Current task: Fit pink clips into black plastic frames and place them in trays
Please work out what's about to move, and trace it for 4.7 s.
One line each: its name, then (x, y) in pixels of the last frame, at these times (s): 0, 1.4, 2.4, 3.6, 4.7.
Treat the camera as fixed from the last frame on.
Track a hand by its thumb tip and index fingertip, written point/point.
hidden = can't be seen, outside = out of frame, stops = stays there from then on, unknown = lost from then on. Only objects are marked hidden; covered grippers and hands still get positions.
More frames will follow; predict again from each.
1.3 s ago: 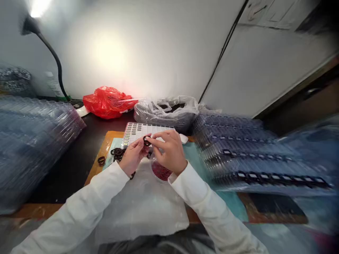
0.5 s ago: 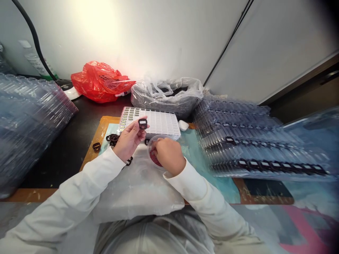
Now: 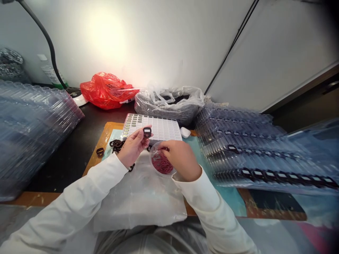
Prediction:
black plastic frame: (147, 132) (154, 141) (153, 141) (150, 138) (256, 155)
small pink clip: (159, 149) (155, 138) (153, 138) (151, 134) hidden
left hand: (146, 131)/(150, 126) (152, 136)/(158, 137) (151, 136)/(156, 137) (146, 134)/(153, 133) (143, 129)/(148, 132)
right hand: (164, 149)/(157, 151) (157, 138)/(156, 138) (155, 139)/(153, 139) (164, 141)/(153, 138) (258, 154)/(252, 156)

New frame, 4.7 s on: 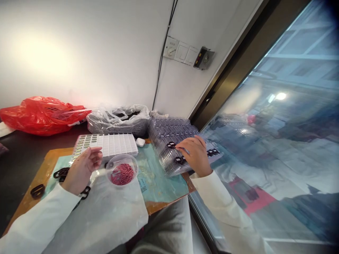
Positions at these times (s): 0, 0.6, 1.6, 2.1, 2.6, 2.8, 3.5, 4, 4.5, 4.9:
black plastic frame: hidden hidden hidden (92, 172) (100, 152) (90, 149) (65, 141) (101, 155) (103, 155) (104, 155)
small rectangular lens insert: hidden hidden hidden hidden hidden hidden (85, 143) (100, 153) stops
left hand: (94, 148)/(100, 150) (93, 149)/(99, 151) (49, 147)/(61, 155) (62, 147)/(71, 153) (103, 157)/(103, 148) (89, 148)/(91, 142) (58, 141)/(66, 136) (94, 154)/(105, 153) (100, 153)/(109, 152) (100, 153)/(108, 152)
right hand: (177, 146)/(176, 148) (181, 146)/(179, 147) (95, 176)/(99, 175) (93, 172)/(96, 174) (103, 153)/(103, 156) (95, 142)/(96, 145) (88, 143)/(88, 142) (103, 152)/(102, 153) (106, 151)/(104, 154) (107, 152)/(103, 153)

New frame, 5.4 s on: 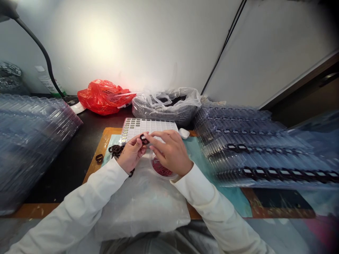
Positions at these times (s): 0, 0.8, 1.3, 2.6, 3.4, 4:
black plastic frame: (144, 139) (143, 137) (144, 138) (151, 146) stops
small pink clip: hidden hidden (158, 152) (155, 142) (151, 144) (151, 143)
small rectangular lens insert: (144, 138) (143, 136) (144, 137) (151, 145) hidden hidden
left hand: (141, 139)/(146, 135) (140, 137)/(145, 133) (140, 137)/(146, 134) (148, 148)/(153, 140) stops
right hand: (152, 146)/(145, 135) (161, 155)/(159, 157) (160, 155)/(154, 152) (157, 144)/(155, 144) (154, 146)/(151, 147) (157, 146)/(151, 146)

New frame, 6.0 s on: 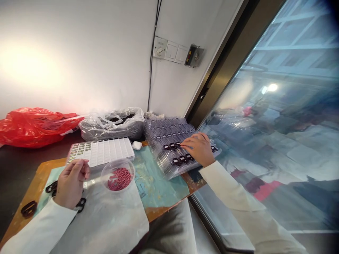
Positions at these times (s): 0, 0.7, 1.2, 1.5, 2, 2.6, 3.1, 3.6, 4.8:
black plastic frame: hidden hidden (76, 210) (70, 208) (65, 158) (41, 150) (64, 154) (96, 162) (100, 164)
small rectangular lens insert: hidden hidden hidden hidden hidden (84, 151) (86, 143) (96, 160) hidden
left hand: (84, 159)/(86, 162) (56, 159)/(58, 166) (24, 161)/(34, 167) (27, 160)/(35, 169) (60, 157)/(76, 150) (34, 149)/(39, 144) (56, 152)/(66, 148) (91, 160)/(98, 157) (98, 162)/(103, 159)
right hand: (182, 144)/(181, 146) (180, 142)/(176, 140) (77, 206)/(79, 207) (72, 211)/(76, 209) (67, 157)/(70, 158) (86, 150)/(86, 150) (88, 142)/(89, 142) (100, 157)/(96, 158) (103, 159)/(99, 162)

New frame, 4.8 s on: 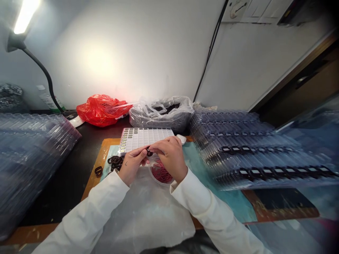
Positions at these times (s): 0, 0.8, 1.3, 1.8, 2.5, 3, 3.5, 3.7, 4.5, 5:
black plastic frame: (149, 152) (142, 143) (143, 145) (143, 145) (144, 146) (145, 147) (148, 151) (149, 151) (149, 153) (148, 150)
small pink clip: hidden hidden hidden hidden (155, 160) (152, 150) (151, 150) (151, 149) stops
left hand: (148, 150)/(150, 146) (139, 144)/(141, 138) (140, 144)/(143, 139) (140, 145)/(143, 140) (142, 145)/(145, 140) (143, 145)/(146, 141) (146, 149)/(150, 145) stops
right hand: (152, 147)/(149, 150) (161, 163)/(159, 165) (159, 163)/(157, 165) (158, 164)/(157, 166) (159, 161)/(157, 162) (158, 152)/(154, 151) (153, 152)/(150, 147) (153, 152)/(150, 148) (154, 152)/(148, 148) (157, 148)/(151, 146)

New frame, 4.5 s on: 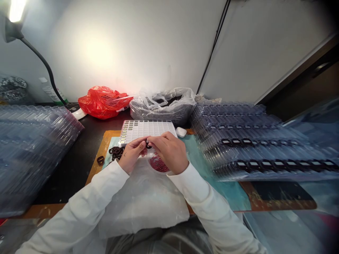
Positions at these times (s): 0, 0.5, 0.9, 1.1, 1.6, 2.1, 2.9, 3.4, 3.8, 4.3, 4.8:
black plastic frame: (148, 144) (147, 141) (147, 142) (147, 142) (146, 141) (182, 138) (259, 141) (256, 142) stops
black plastic frame: hidden hidden hidden hidden hidden hidden hidden hidden hidden (126, 158) (132, 132)
left hand: (146, 141)/(149, 138) (144, 139)/(149, 137) (143, 138)/(147, 138) (143, 138)/(147, 138) (142, 138)/(146, 137) (140, 136)/(144, 132) (130, 130)/(142, 136) (125, 130)/(137, 135) (107, 127)/(117, 133) (97, 129)/(107, 136) (129, 131)/(136, 127)
right hand: (152, 143)/(147, 139) (155, 139)/(149, 137) (154, 142)/(146, 138) (156, 144)/(145, 139) (150, 144)/(145, 140) (187, 147)/(185, 146) (274, 143)/(268, 144) (277, 147)/(264, 145) (225, 160)/(213, 151) (127, 158)/(129, 161) (136, 137)/(136, 139)

